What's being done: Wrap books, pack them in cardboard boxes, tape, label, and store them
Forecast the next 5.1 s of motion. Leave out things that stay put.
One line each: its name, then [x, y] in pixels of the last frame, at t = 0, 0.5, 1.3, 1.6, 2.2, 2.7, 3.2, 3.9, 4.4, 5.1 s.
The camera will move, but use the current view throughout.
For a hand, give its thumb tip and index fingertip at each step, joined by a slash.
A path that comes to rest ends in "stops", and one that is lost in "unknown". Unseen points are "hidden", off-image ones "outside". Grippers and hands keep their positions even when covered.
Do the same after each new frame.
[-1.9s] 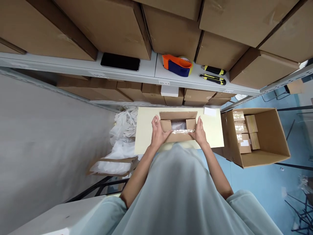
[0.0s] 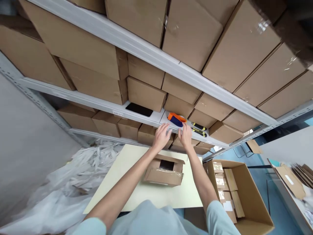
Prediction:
small cardboard box: [164, 170] [164, 170] [164, 170] [164, 170] [164, 170] [164, 170] [164, 170] [163, 169] [168, 167] [175, 166]
orange and blue tape dispenser: [177, 119] [173, 123] [163, 166] [162, 171] [171, 183] [174, 162] [166, 167] [165, 166] [167, 166] hidden
left hand: [170, 131]/[171, 126] [168, 136]/[168, 133] [149, 166]/[151, 153] [153, 168]/[154, 164] [141, 167]/[142, 169] [144, 164]/[145, 170] [140, 165]/[140, 170] [148, 166]/[148, 168] [160, 186]/[162, 157] [168, 180]/[161, 158]
right hand: [180, 130]/[181, 125] [174, 130]/[175, 127] [154, 180]/[155, 171] [155, 186]/[156, 178] [170, 192]/[175, 191] [173, 165]/[178, 166] [166, 170]/[171, 172] [163, 168]/[168, 171] [166, 169]/[172, 173] unknown

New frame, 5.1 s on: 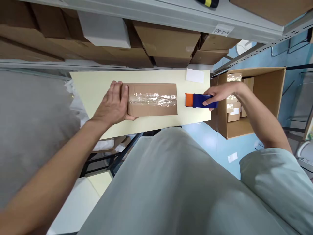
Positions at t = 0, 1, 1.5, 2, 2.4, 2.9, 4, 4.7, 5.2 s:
small cardboard box: [151, 99] [152, 99] [150, 100] [140, 110] [143, 105] [150, 101] [123, 97] [117, 99] [117, 99]
orange and blue tape dispenser: hidden [191, 101] [192, 90] outside outside outside outside outside [143, 101]
left hand: [145, 120]/[127, 86] [148, 118]/[126, 86] [158, 117]/[148, 83] [140, 44]/outside [127, 89]/[105, 68] [141, 100]/[127, 98] [94, 118]/[96, 114] unknown

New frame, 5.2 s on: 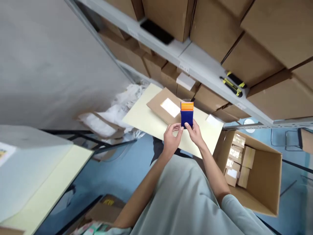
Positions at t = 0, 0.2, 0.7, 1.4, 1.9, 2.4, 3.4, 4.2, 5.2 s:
small cardboard box: [166, 107] [166, 107] [166, 107] [166, 107] [166, 107] [166, 107] [170, 104] [172, 108] [164, 120]
orange and blue tape dispenser: [187, 114] [184, 132] [180, 139] [181, 143] [191, 145] [190, 137] [181, 139] [205, 133] [175, 138]
left hand: [182, 127]/[180, 125] [180, 139]/[178, 137] [170, 141]/[169, 134] [173, 138]/[174, 140] [165, 136]/[165, 136] [166, 124]/[166, 125] [171, 116]/[168, 115] [172, 117]/[166, 114] [153, 121]/[152, 114]
right hand: [187, 122]/[185, 119] [182, 139]/[180, 135] [179, 146]/[179, 143] [183, 151]/[185, 149] [191, 151]/[195, 150] [188, 142]/[191, 141] [178, 144]/[181, 143] [203, 138]/[205, 137] [177, 142]/[175, 140]

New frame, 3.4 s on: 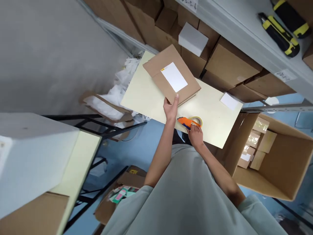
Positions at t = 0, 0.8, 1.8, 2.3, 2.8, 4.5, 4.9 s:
small cardboard box: [172, 76] [176, 83] [168, 100] [172, 102] [171, 101] [174, 104] [169, 101]
orange and blue tape dispenser: [189, 122] [217, 116] [180, 122] [188, 131] [203, 99] [208, 113] [202, 109]
left hand: [175, 95]/[171, 93] [176, 96]/[170, 92] [153, 101]/[152, 92] [166, 93]/[158, 84] [167, 94]/[159, 85] [186, 124]/[186, 117] [183, 120]/[188, 117]
right hand: [186, 128]/[189, 127] [216, 121]/[217, 120] [185, 126]/[182, 124] [194, 135]/[190, 133] [210, 105]/[206, 103] [214, 116]/[211, 118] [201, 113]/[199, 113]

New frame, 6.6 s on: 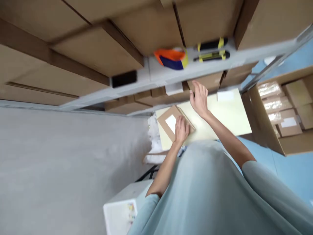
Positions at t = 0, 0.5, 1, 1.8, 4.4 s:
small cardboard box: [175, 123] [177, 122] [177, 125] [192, 117] [201, 111]
left hand: [187, 122]/[185, 115] [190, 127]/[186, 121] [188, 123]/[182, 117] [172, 114]/[174, 118] [223, 98]/[222, 100]
right hand: [192, 91]/[191, 81] [196, 128]/[192, 126] [198, 122]/[195, 123] unknown

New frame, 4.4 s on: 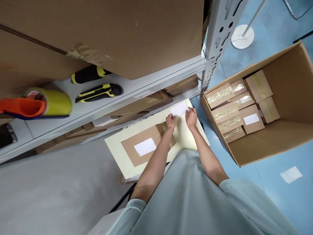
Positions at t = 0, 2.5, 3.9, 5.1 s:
white shipping label: [179, 110] [175, 111] [104, 200] outside
left hand: [177, 114]/[176, 117] [162, 114]/[167, 119] [91, 197]/[106, 183] outside
right hand: [187, 110]/[187, 107] [176, 115]/[173, 107] outside/[112, 213] outside

